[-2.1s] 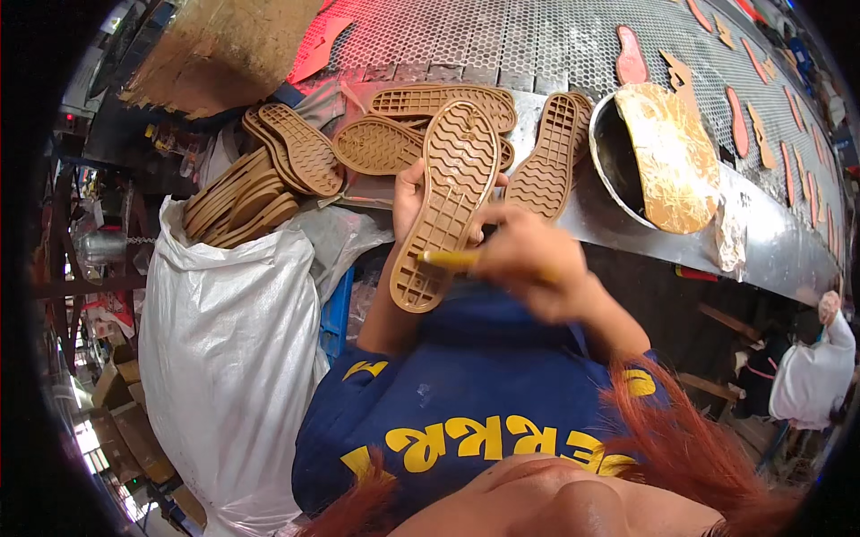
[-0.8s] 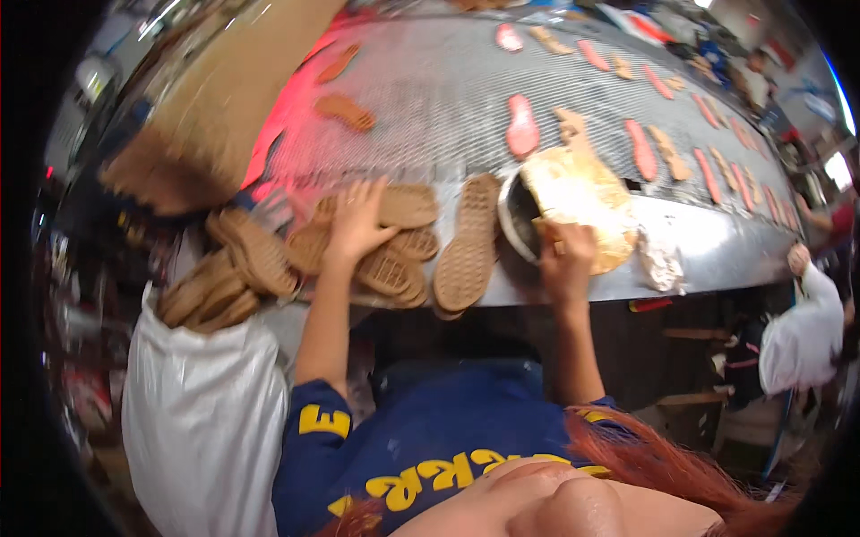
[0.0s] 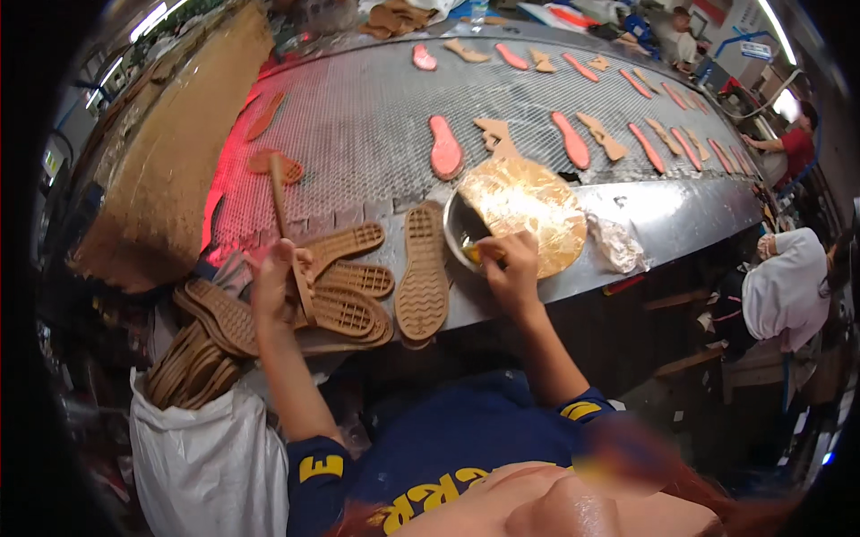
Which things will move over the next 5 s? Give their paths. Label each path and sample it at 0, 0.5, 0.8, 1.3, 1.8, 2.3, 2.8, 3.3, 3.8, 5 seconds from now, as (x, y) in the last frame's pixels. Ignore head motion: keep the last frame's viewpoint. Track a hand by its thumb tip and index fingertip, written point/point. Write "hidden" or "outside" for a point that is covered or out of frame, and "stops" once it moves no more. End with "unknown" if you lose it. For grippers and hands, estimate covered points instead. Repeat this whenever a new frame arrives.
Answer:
yellow glue brush: (484, 251) (503, 217) (476, 238) (427, 260) (398, 335) (400, 366) (409, 367) (411, 349) (484, 236) (413, 272)
brown rubber shoe sole: (289, 242) (327, 317) (358, 322) (361, 331) (314, 328) (293, 337) (304, 344) (328, 339) (285, 285) (313, 331)
left hand: (287, 234)/(305, 243) (332, 312)/(390, 296) (358, 319)/(421, 304) (364, 325)/(428, 312) (333, 309)/(394, 294) (322, 302)/(376, 279) (329, 299)/(384, 280) (329, 304)/(384, 285) (310, 316)/(292, 284) (383, 378)/(299, 308)
right hand: (489, 254)/(484, 248) (535, 219)/(527, 211) (513, 253)/(501, 240) (426, 277)/(439, 263) (412, 355)/(414, 334) (419, 385)/(417, 364) (438, 365)/(436, 359) (429, 333)/(434, 338) (490, 238)/(484, 231) (427, 283)/(432, 265)

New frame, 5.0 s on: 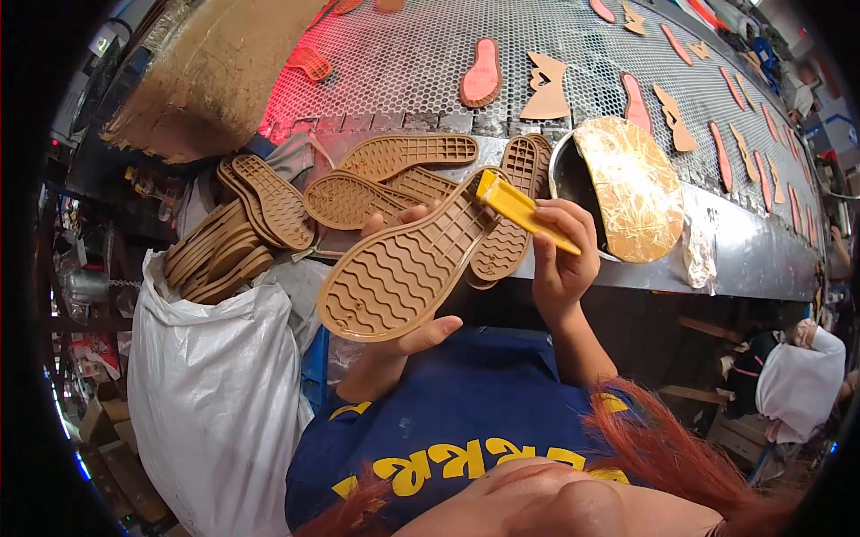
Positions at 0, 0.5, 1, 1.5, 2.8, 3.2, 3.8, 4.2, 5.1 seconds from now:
yellow glue brush: (521, 211) (458, 267) (425, 307) (430, 311) (420, 293) (430, 283) (440, 253) (602, 218) (594, 209)
brown rubber shoe sole: (410, 262) (404, 263) (371, 278) (373, 301) (407, 282) (407, 293) (361, 315) (421, 179) (329, 58)
left hand: (453, 321)/(378, 216) (478, 318)/(400, 211) (436, 251)/(445, 210) (462, 272)/(487, 234) (363, 201)/(434, 187) (382, 199)/(452, 188) (397, 204)/(459, 198) (414, 90)/(465, 87) (379, 173)/(363, 140)
right hand: (534, 229)/(544, 211) (455, 307)/(479, 267) (432, 360)/(444, 310) (448, 359)/(453, 317) (460, 301)/(443, 300) (478, 295)/(450, 305) (485, 272)/(467, 271) (632, 254)/(647, 234) (592, 212)/(590, 200)

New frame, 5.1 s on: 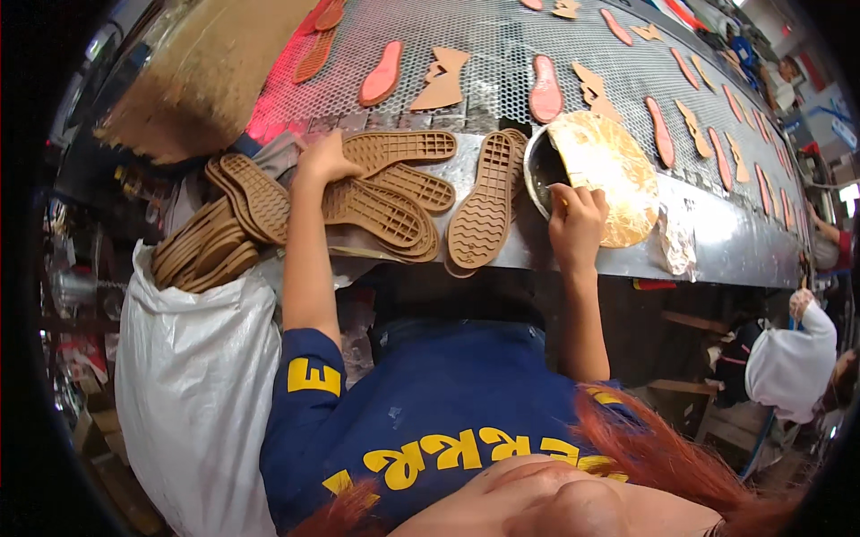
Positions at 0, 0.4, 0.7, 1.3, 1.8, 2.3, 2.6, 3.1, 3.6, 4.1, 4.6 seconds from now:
yellow glue brush: (560, 196) (561, 199) (589, 186) (555, 185) (544, 191) (510, 244) (487, 278) (493, 283) (487, 276) (495, 271) (513, 257)
brown rubber shoe sole: (387, 149) (375, 127) (432, 115) (493, 212) (499, 234) (482, 216) (471, 202) (466, 212) (462, 208) (478, 221) (488, 234)
left hand: (355, 169)/(340, 138) (376, 125)/(360, 100) (408, 145)/(397, 147) (446, 225)/(487, 210) (456, 253)/(503, 238) (422, 218)/(479, 208) (406, 197)/(472, 186) (402, 192)/(475, 190) (398, 191)/(469, 190) (408, 192)/(479, 200) (421, 202)/(493, 212)
right hand: (559, 199)/(556, 188) (567, 196)/(566, 190) (611, 191)/(608, 182) (565, 215)/(572, 195) (544, 216)/(557, 199) (523, 267)/(529, 248) (494, 305)/(504, 285) (522, 295)/(517, 285) (514, 299)/(510, 284) (528, 254)/(519, 250) (534, 239)/(533, 233)

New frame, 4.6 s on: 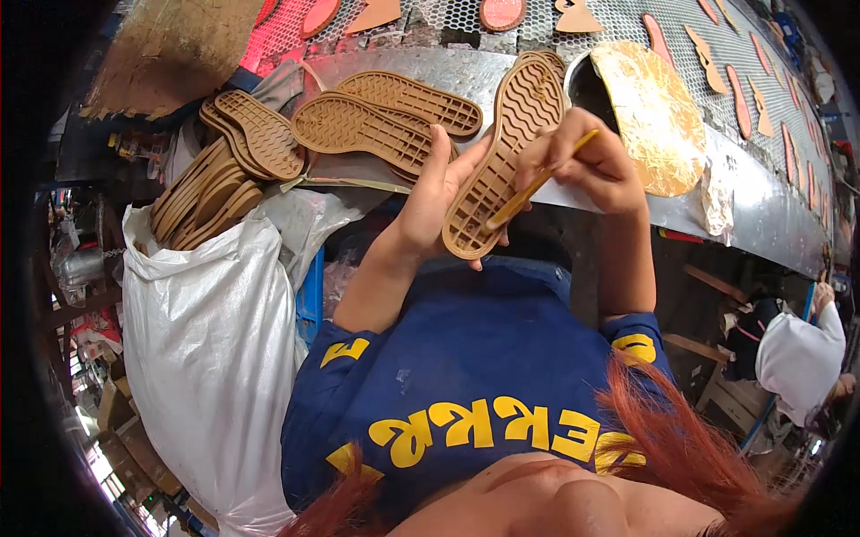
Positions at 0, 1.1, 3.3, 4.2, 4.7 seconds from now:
yellow glue brush: (535, 185) (620, 117) (419, 245) (522, 189) (404, 203)
brown rubber shoe sole: (504, 156) (400, 158) (466, 192) (424, 166) (403, 177)
left hand: (427, 124)/(513, 137) (429, 198)/(337, 102) (428, 201)/(442, 134) (395, 182)/(411, 96) (340, 113)/(445, 107)
right hand: (560, 166)/(559, 159) (650, 129)/(643, 116) (461, 341)/(462, 280) (532, 211)/(564, 189) (445, 234)/(434, 219)

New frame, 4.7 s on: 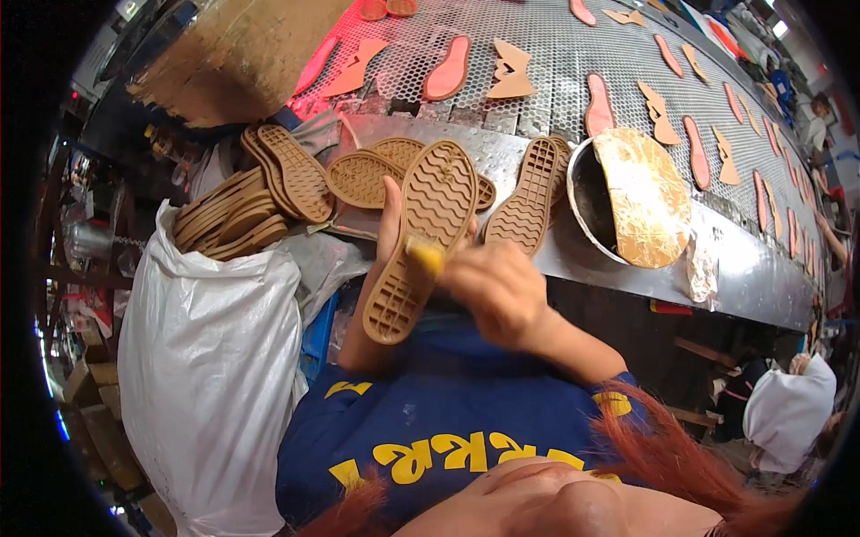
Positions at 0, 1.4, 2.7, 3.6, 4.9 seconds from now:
yellow glue brush: (430, 258) (629, 195) (622, 206) (572, 205) (513, 304)
brown rubber shoe sole: (423, 239) (392, 32) stops
brown rubber shoe sole: (365, 180) (400, 205) (486, 224) (529, 264) (487, 211)
left hand: (380, 177)/(466, 183) (423, 166)/(376, 137) (451, 235)/(493, 221) (486, 261)/(537, 252) (436, 201)/(510, 195)
right hand: (461, 287)/(455, 271) (663, 223)/(663, 205) (646, 210)/(640, 202) (567, 231)/(588, 221) (533, 344)/(546, 310)

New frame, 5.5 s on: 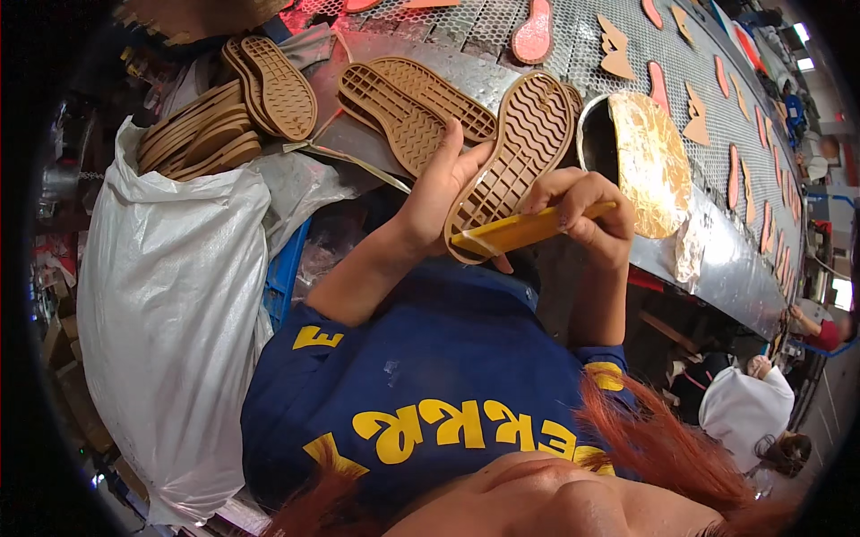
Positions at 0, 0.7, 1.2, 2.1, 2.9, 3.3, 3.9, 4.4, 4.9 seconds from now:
yellow glue brush: (521, 230) (613, 163) (611, 171) (486, 193) (435, 222) (441, 222) (451, 220) (445, 218) (423, 215)
brown rubber shoe sole: (513, 164) (470, 106) (437, 170) (458, 185) (467, 174) (477, 182) (478, 183) (464, 177) (454, 178)
left hand: (446, 115)/(527, 143) (476, 147)/(490, 109) (492, 189)/(456, 112) (452, 168)/(470, 112) (482, 173)/(483, 117) (464, 161)/(500, 139) (450, 148)/(505, 142) (472, 168)/(515, 151) (479, 183)/(511, 161)
right hand: (577, 226)/(566, 221) (624, 168)/(622, 163) (635, 175)/(630, 169) (476, 256)/(513, 220) (424, 310)/(452, 268) (437, 319)/(465, 264) (474, 322)/(497, 254) (458, 306)/(487, 246) (428, 289)/(454, 254)

